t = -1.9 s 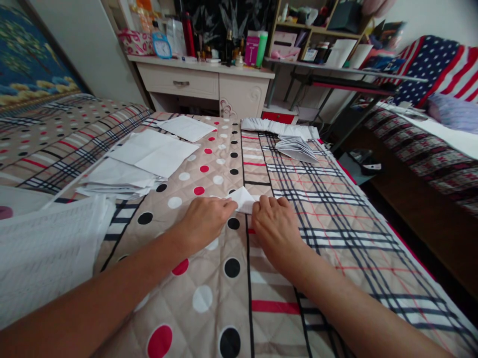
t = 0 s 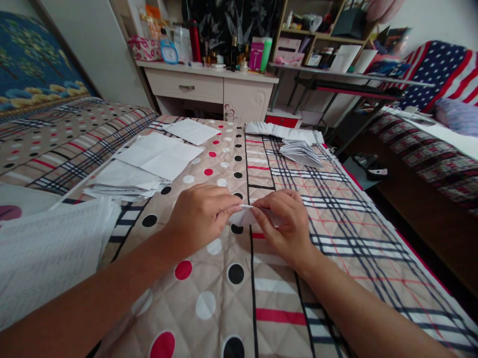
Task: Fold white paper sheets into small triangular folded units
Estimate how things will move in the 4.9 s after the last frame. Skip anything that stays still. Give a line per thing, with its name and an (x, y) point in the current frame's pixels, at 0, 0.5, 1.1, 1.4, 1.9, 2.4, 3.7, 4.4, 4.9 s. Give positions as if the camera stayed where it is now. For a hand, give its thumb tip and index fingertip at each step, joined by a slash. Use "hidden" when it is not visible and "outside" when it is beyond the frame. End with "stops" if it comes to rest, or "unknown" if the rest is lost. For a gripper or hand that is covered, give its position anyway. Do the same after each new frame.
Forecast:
folded white paper: (243, 214) (242, 216) (241, 227) (239, 220) (242, 216) (230, 200) (219, 209) (230, 222) (245, 201)
left hand: (239, 206)/(240, 205) (239, 213)/(241, 218) (237, 206)/(236, 212) (230, 202)/(224, 206) (221, 198)/(217, 206) (209, 166)/(220, 178) (215, 173)/(213, 184) (241, 201)/(234, 199) (232, 187)/(234, 191)
right hand: (256, 209)/(254, 212) (251, 216)/(250, 223) (251, 212)/(254, 220) (255, 207)/(260, 212) (260, 206)/(265, 216) (252, 204)/(255, 213) (240, 216)/(251, 232) (239, 223)/(257, 239) (255, 207)/(266, 228)

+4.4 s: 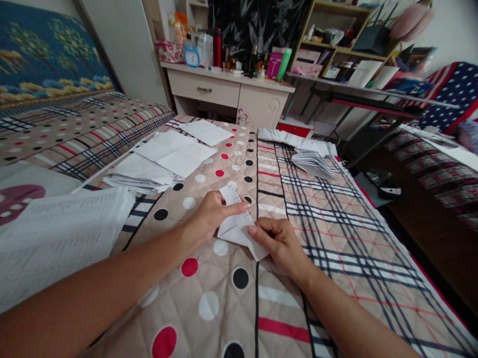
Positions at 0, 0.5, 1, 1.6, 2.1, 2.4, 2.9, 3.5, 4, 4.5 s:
folded white paper: (239, 225) (255, 206) (260, 208) (260, 207) (257, 217) (257, 223) (263, 210) (257, 228) stops
left hand: (252, 205)/(244, 203) (245, 190)/(245, 195) (253, 210)/(251, 205) (255, 201)/(251, 211) (258, 204)/(251, 216) (260, 209)/(252, 220) (252, 200)/(247, 201) (263, 218)/(257, 223) (259, 215)/(255, 226) (254, 222)/(254, 216)
right hand: (248, 227)/(264, 245) (265, 212)/(274, 236) (269, 212)/(276, 235) (267, 215)/(275, 239) (269, 210)/(252, 228) (269, 210)/(253, 226) (264, 216)/(269, 227) (254, 232)/(263, 242) (254, 232)/(262, 243) (260, 227)/(264, 241)

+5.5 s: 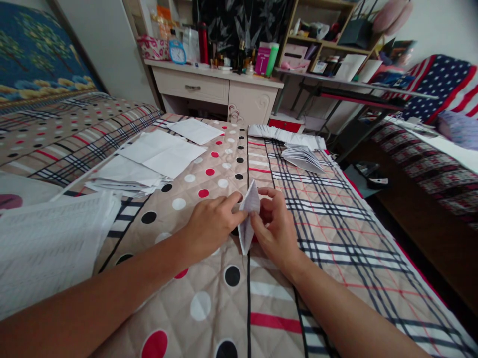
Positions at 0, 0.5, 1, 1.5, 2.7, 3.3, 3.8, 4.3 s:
folded white paper: (248, 216) (246, 206) (242, 208) (243, 212) (241, 224) (245, 221) (253, 214) (247, 210)
left hand: (235, 215)/(241, 216) (236, 216)/(233, 218) (242, 220)/(241, 203) (236, 210)/(240, 196) (245, 208)/(241, 204) (244, 212)/(244, 208) (237, 213)/(242, 218) (244, 236)/(243, 216)
right hand: (253, 214)/(256, 194) (260, 204)/(264, 190) (247, 211)/(254, 196) (245, 211)/(249, 213) (248, 210)/(255, 226) (252, 206)/(249, 216) (261, 214)/(265, 208) (263, 218)/(255, 222)

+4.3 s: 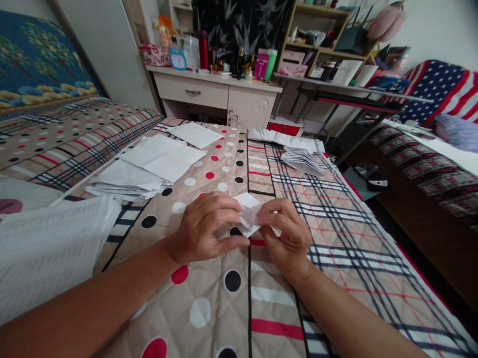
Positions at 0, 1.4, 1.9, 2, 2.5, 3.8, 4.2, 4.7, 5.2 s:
folded white paper: (247, 214) (231, 233) (235, 232) (236, 232) (245, 230) (243, 232) (245, 238) (242, 241) (241, 224)
left hand: (244, 240)/(243, 220) (237, 222)/(230, 226) (247, 226)/(239, 226) (247, 226)/(241, 224) (248, 217)/(247, 207) (243, 219)/(237, 226) (246, 223)/(238, 229) (243, 222)/(232, 230) (234, 207)/(225, 216)
right hand: (263, 222)/(255, 226) (246, 240)/(232, 233) (242, 234)/(242, 235) (242, 231)/(245, 232) (256, 215)/(256, 213) (252, 213)/(256, 218) (252, 216)/(255, 226) (260, 214)/(251, 223) (257, 212)/(256, 222)

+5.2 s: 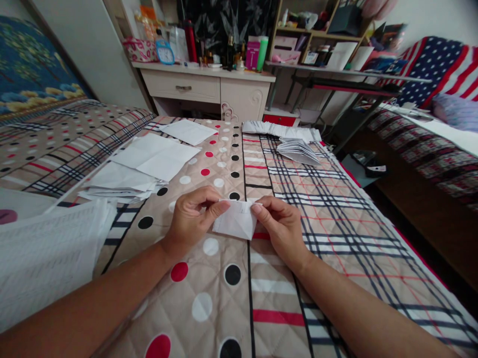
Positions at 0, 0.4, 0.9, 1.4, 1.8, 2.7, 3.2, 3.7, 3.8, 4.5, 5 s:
folded white paper: (237, 219) (233, 228) (238, 235) (249, 204) (242, 204) (236, 224) (238, 221) stops
left hand: (229, 202)/(221, 212) (230, 202)/(224, 215) (243, 212)/(237, 218) (248, 221)/(245, 207) (246, 214)/(242, 209) (244, 216)/(231, 219) (240, 212)/(230, 222) (237, 225)/(222, 210) (236, 224)/(226, 207) (237, 236)/(227, 212) (231, 228)/(231, 204)
right hand: (253, 205)/(253, 216) (252, 211)/(250, 216) (242, 215)/(249, 219) (262, 194)/(263, 199) (252, 196)/(255, 198) (238, 210)/(245, 213) (239, 209)/(246, 212) (244, 206)/(244, 198) (245, 208)/(241, 193) (245, 211)/(250, 194) (241, 220)/(246, 200)

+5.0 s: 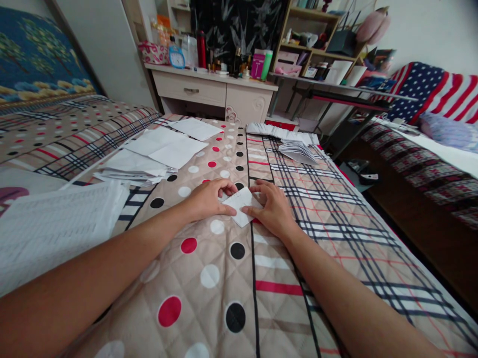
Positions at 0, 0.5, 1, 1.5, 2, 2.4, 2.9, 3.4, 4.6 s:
left hand: (236, 214)/(236, 193) (233, 207)/(231, 201) (232, 203)/(231, 208) (233, 205)/(238, 211) (231, 205)/(238, 212) (240, 205)/(237, 206) (228, 204)/(238, 214) (226, 207)/(236, 215) (239, 215)/(233, 210)
right hand: (244, 208)/(249, 191) (248, 208)/(250, 205) (256, 208)/(253, 213) (259, 211)/(252, 217) (260, 214)/(251, 219) (248, 206)/(244, 202) (256, 211)/(241, 218) (252, 214)/(241, 221) (249, 212)/(240, 219)

